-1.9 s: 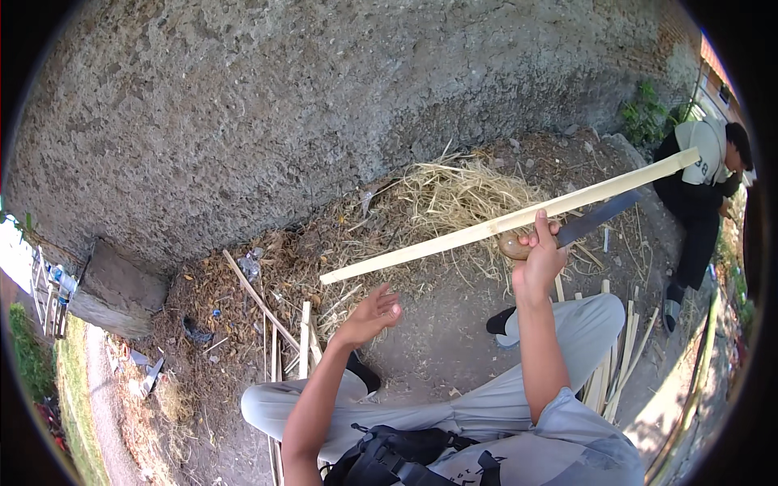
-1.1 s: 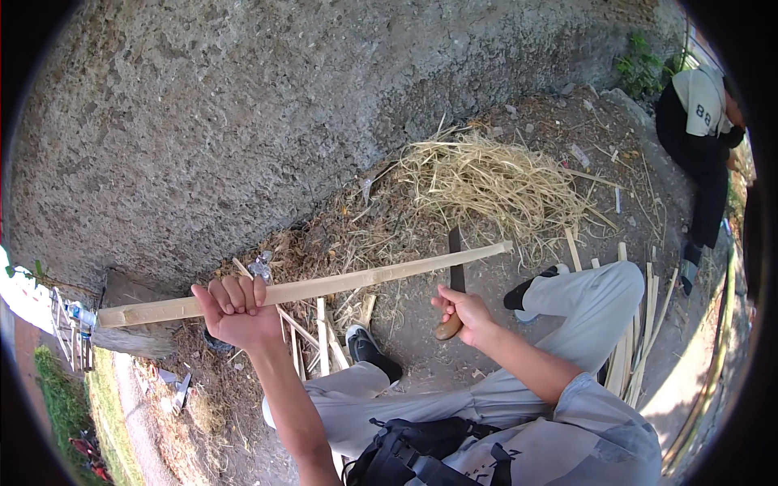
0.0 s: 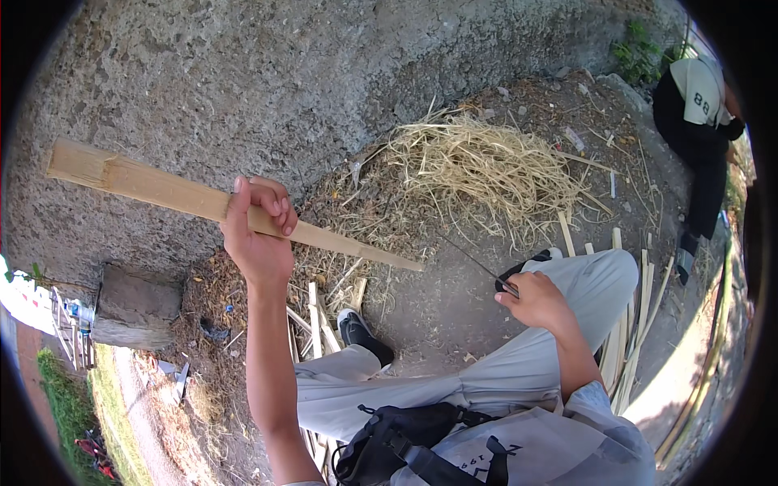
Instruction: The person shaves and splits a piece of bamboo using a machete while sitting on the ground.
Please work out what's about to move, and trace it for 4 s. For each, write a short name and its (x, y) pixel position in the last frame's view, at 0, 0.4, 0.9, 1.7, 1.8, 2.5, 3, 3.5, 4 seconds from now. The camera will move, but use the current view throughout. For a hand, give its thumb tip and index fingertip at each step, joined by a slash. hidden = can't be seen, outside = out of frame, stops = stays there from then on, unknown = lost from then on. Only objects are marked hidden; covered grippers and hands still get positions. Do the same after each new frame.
long flat bamboo strip: (301, 232) (321, 228) (290, 210) (288, 228) (290, 225) (317, 221) (322, 212) (334, 215) (331, 219)
machete with wooden handle: (484, 269) (445, 248) (400, 233) (371, 249) (351, 243) (355, 225) (376, 178) (360, 190) (350, 203)
left hand: (234, 177)/(264, 211) (289, 176)/(301, 213) (237, 170)/(258, 154) (198, 157)/(239, 188) (202, 159)/(238, 200) (267, 139)/(273, 191) (274, 121)/(281, 177) (297, 113)/(308, 163) (294, 126)/(295, 178)
right hand: (501, 295)/(514, 293) (462, 279)/(470, 283) (418, 267)/(421, 282) (395, 268)/(411, 293) (384, 260)/(402, 285) (379, 242)/(383, 272) (396, 207)/(378, 241) (381, 218)/(370, 257) (366, 218)/(365, 257)

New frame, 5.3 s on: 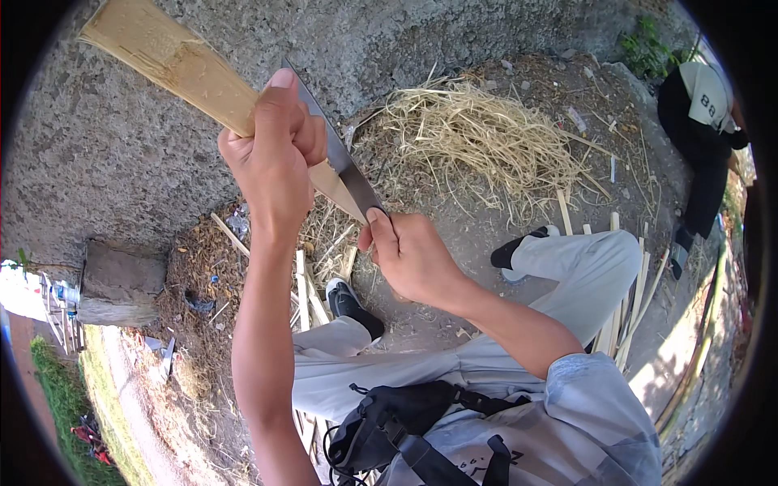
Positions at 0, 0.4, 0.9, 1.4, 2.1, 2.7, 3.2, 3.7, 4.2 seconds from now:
long flat bamboo strip: (322, 177) (323, 170) (326, 177) (322, 189) (301, 190) (291, 210) (276, 232) (257, 229) (264, 236)
machete with wooden handle: (355, 182) (369, 198) (357, 191) (392, 236) (338, 220) (390, 249) (389, 255) (381, 262) (362, 261)
left hand: (282, 76)/(276, 138) (285, 78)/(277, 137) (283, 81)/(274, 145) (254, 100)/(251, 163) (214, 113)/(216, 173) (190, 158)/(195, 208) (171, 198)/(180, 240) (159, 181)/(168, 221) (156, 198)/(167, 239)
right hand: (372, 214)/(369, 247) (381, 225)/(381, 254) (378, 230)/(377, 254) (398, 248)/(403, 268) (362, 254)/(370, 274) (394, 267)/(401, 280) (393, 268)/(401, 278) (386, 268)/(394, 278) (376, 276)/(385, 289)

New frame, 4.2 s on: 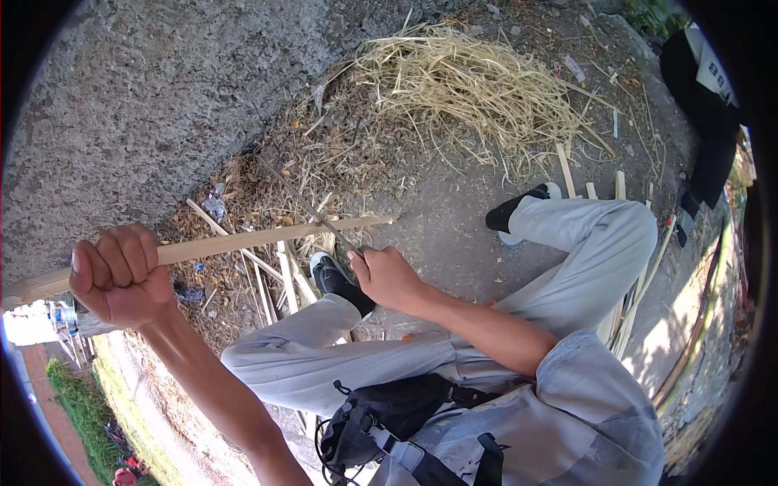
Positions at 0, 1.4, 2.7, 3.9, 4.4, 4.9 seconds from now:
long flat bamboo strip: (204, 248) (215, 213) (212, 221) (212, 201) (219, 204) (209, 214)
machete with wooden handle: (342, 237) (386, 235) (407, 229) (415, 238) stops
left hand: (74, 246)/(102, 281) (76, 182)/(97, 238) (97, 181)/(116, 236) (91, 147)/(117, 190) (90, 156)/(116, 192) (85, 177)/(113, 210)
right hand: (359, 253)/(371, 265) (400, 252)/(403, 255) (420, 251)/(426, 252) (419, 253)/(433, 254) (413, 246)/(427, 259) (414, 248)/(431, 261)

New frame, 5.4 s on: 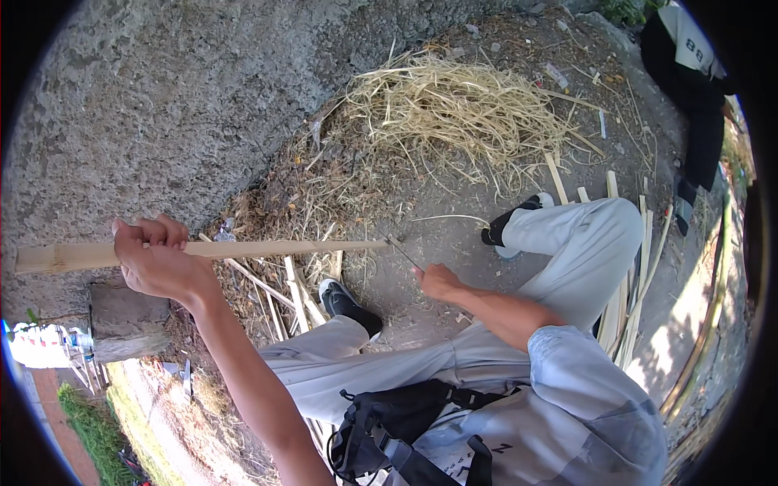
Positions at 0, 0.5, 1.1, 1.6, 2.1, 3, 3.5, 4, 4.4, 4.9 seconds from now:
long flat bamboo strip: (224, 249) (218, 253) (222, 261) (220, 257) (220, 252) (220, 242) (224, 236) (225, 228) stops
machete with wooden handle: (407, 256) (374, 261) (399, 255) (394, 255) (402, 254) (404, 253) (408, 254) (409, 255) (385, 259) (398, 256)
left hand: (113, 219)/(143, 248) (109, 235)/(134, 257) (115, 237)/(146, 270) (104, 236)/(133, 258) (107, 228)/(134, 251) (111, 210)/(135, 239) (117, 199)/(142, 231) (120, 181)/(141, 216) (115, 189)/(139, 223) (117, 189)/(141, 223)
right hand: (413, 266)/(428, 277) (391, 276)/(407, 283) (407, 267)/(419, 281) (394, 267)/(407, 283) (410, 264)/(418, 286) (408, 268)/(419, 281) (415, 263)/(425, 277) (415, 265)/(424, 276) (401, 265)/(408, 280) (408, 267)/(418, 278)

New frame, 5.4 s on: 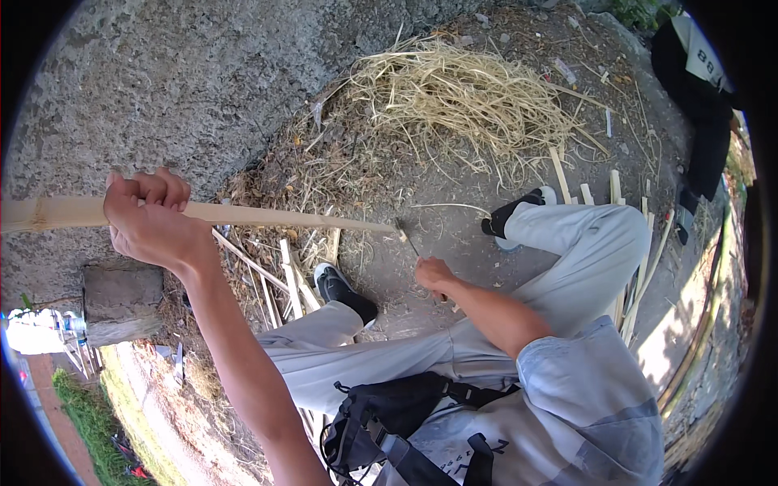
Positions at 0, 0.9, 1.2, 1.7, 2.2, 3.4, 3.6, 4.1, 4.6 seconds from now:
long flat bamboo strip: (226, 214) (216, 236) (217, 236) (218, 234) (216, 225) (219, 248) stops
machete with wooden handle: (412, 245) (405, 242) (411, 252) (424, 245) (390, 239) (357, 246) (385, 241) (383, 243) (392, 239)
left hand: (114, 176)/(140, 208) (108, 208)/(136, 242) (111, 203)/(137, 240) (112, 202)/(138, 237) (104, 200)/(134, 223) (86, 245)/(132, 255) (85, 245)/(130, 257) (87, 275)/(136, 261) (88, 278)/(136, 267)
right hand: (411, 257)/(419, 267) (418, 253)/(426, 278) (419, 261)/(426, 287) (428, 253)/(434, 276) (402, 251)/(411, 277) (370, 253)/(379, 268) (393, 253)/(401, 268) (392, 248)/(398, 265) (396, 246)/(403, 263)

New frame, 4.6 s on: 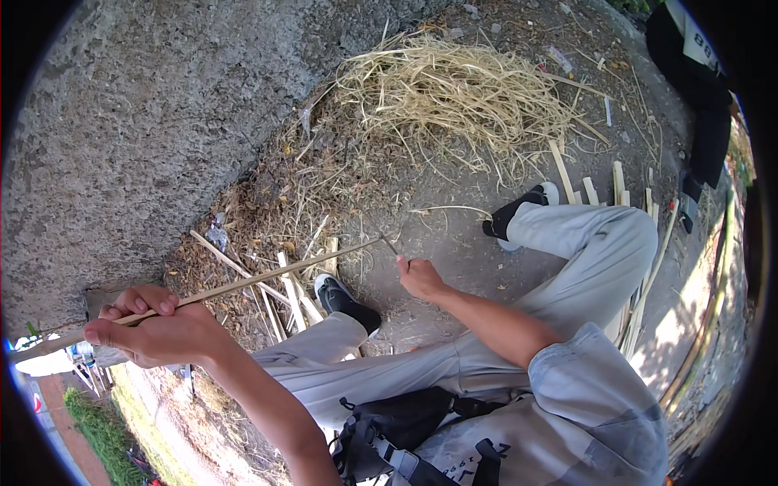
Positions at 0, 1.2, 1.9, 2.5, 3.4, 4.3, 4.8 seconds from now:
long flat bamboo strip: (213, 292) (213, 298) (205, 294) (208, 308) (215, 303) (235, 312) (233, 312)
machete with wooden handle: (391, 248) (370, 251) (420, 253) (375, 269) (317, 262) (300, 256) (312, 256)
left hand: (83, 335)/(129, 315) (93, 340)/(129, 326) (92, 329)/(122, 312) (98, 332)/(135, 321) (112, 359)/(132, 307) (118, 372)/(169, 342) (121, 389)/(165, 351)
right hand: (396, 255)/(404, 271) (386, 263)/(398, 276) (428, 263)/(439, 277) (375, 277)/(395, 285) (347, 283)/(360, 283) (336, 284)/(355, 295) (338, 292)/(352, 299)

